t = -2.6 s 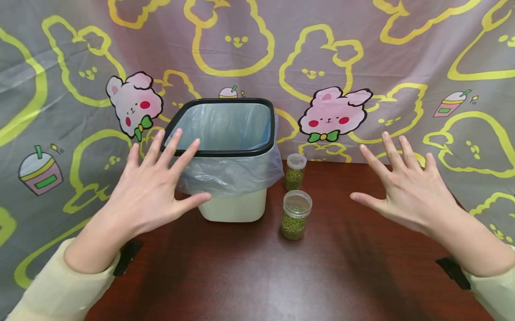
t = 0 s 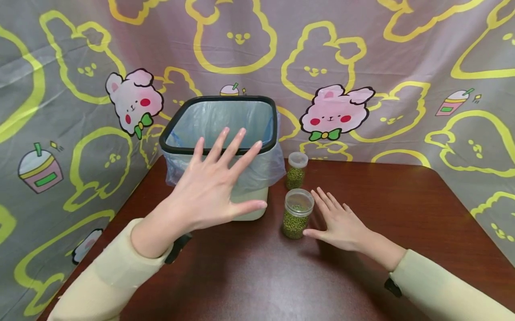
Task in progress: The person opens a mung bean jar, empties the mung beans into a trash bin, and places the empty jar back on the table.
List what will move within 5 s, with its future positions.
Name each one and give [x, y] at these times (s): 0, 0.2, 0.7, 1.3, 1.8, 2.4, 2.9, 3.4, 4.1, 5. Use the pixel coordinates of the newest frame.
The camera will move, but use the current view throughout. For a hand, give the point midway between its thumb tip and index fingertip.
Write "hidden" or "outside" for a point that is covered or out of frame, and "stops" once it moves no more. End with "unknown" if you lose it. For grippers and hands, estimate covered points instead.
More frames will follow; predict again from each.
clear plastic jar of mung beans: [297, 216] [297, 216] [297, 216] [297, 215] [315, 203] [340, 180] [357, 167] [369, 166] [364, 173] [361, 178]
clear round jar lid: [299, 200] [299, 200] [299, 199] [300, 200] [314, 186] [336, 166] [347, 151] [350, 150] [341, 160] [335, 166]
right hand: [308, 210] [304, 213] [294, 216] [292, 219] [310, 207] [337, 186] [355, 177] [367, 173] [361, 181] [357, 187]

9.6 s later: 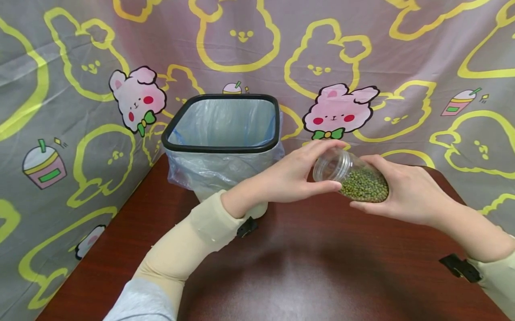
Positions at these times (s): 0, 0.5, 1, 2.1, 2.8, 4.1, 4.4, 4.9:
left hand: [344, 166] [345, 165] [343, 169] [339, 168] [338, 171] [337, 171] [336, 170] [335, 176]

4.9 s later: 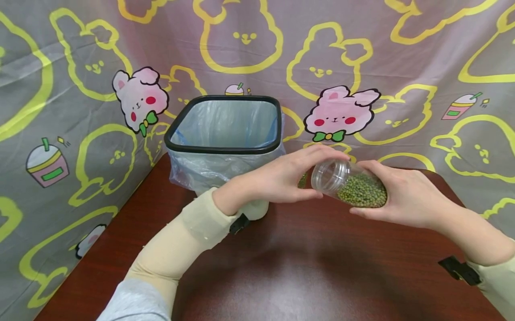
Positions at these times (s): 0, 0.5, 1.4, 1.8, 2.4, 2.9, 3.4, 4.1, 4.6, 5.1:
clear round jar lid: [330, 176] [329, 175] [329, 176] [329, 175] [329, 175] [329, 175] [328, 174] [327, 174] [321, 170] [309, 165]
left hand: [336, 178] [336, 176] [336, 177] [337, 175] [336, 176] [335, 176] [336, 174] [333, 176] [328, 172] [316, 167]

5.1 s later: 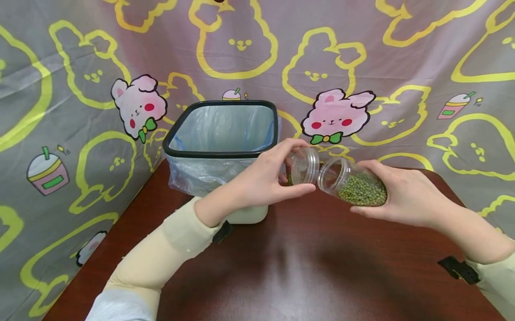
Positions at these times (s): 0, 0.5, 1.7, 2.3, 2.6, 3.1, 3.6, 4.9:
clear round jar lid: [305, 167] [290, 186] [292, 245] [295, 237] [293, 238] [289, 235] stops
left hand: [312, 168] [295, 189] [295, 246] [296, 237] [295, 237] [292, 236] [289, 237] [294, 236]

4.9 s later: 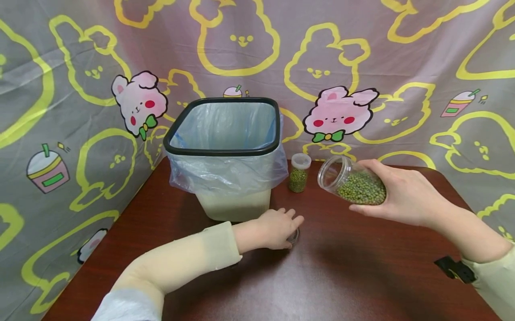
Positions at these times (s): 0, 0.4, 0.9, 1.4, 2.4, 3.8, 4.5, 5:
clear plastic jar of mung beans: [353, 181] [353, 178] [356, 176] [353, 172] [332, 138] [262, 89] [254, 76] [255, 88]
left hand: [295, 234] [301, 215] [267, 148] [202, 121] unknown
right hand: [355, 189] [355, 186] [358, 184] [356, 180] [337, 143] [265, 93] [260, 76] [262, 90]

